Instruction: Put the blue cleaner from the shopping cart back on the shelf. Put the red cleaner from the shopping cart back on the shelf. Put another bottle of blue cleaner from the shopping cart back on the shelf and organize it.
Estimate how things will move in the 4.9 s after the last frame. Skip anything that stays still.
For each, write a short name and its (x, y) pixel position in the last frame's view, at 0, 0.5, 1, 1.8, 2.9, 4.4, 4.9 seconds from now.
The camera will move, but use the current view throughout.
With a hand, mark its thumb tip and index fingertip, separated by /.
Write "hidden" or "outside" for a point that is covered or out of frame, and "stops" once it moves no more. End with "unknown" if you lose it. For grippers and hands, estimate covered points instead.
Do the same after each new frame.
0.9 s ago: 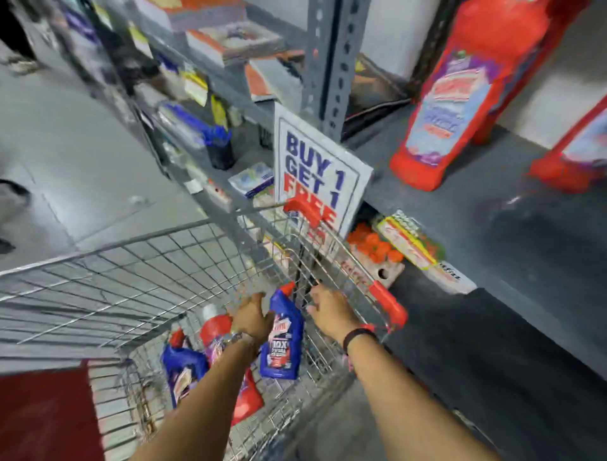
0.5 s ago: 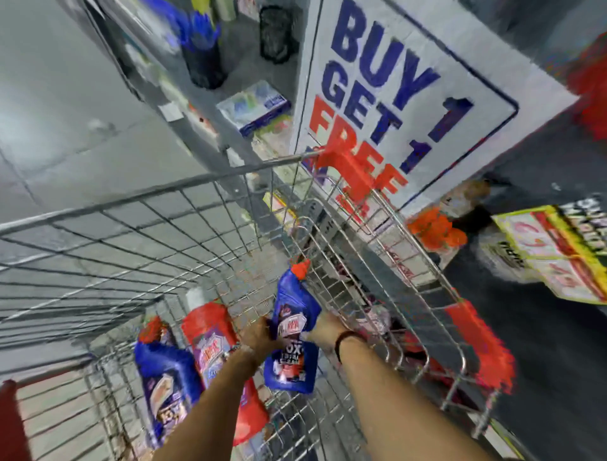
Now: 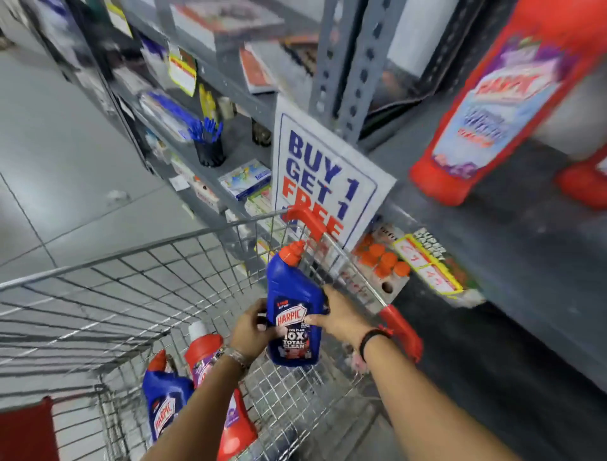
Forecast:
blue Harpic cleaner bottle: (294, 309) outside outside hidden hidden hidden hidden
red Harpic cleaner bottle: (213, 385) (213, 385) (213, 385) (213, 385) (346, 291) hidden hidden
blue Harpic cleaner bottle: (167, 401) (167, 401) (167, 401) (167, 401) (167, 401) (147, 431) (164, 410)
left hand: (295, 335)/(283, 303) outside outside (239, 344)/(216, 336) (349, 320)/(332, 265) (163, 404)/(139, 421) (167, 421)/(159, 417)
right hand: (310, 319)/(314, 296) outside outside (280, 323)/(281, 308) (336, 340)/(342, 305) (218, 387)/(212, 392) (179, 446)/(196, 413)

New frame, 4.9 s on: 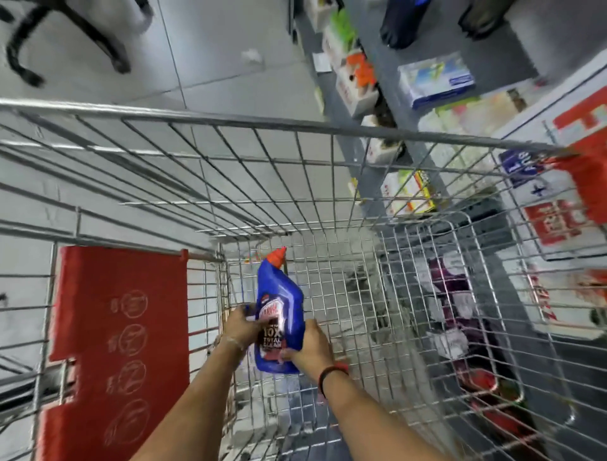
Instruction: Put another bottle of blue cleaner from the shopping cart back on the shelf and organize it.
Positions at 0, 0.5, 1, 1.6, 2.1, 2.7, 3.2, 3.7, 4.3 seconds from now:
blue Harpic cleaner bottle: (279, 316) (326, 314) (403, 291) hidden hidden hidden hidden hidden hidden
left hand: (273, 322)/(265, 312) (319, 315)/(311, 304) (385, 306)/(380, 268) unknown
right hand: (281, 353)/(300, 328) (334, 342)/(338, 322) (402, 333)/(405, 294) unknown

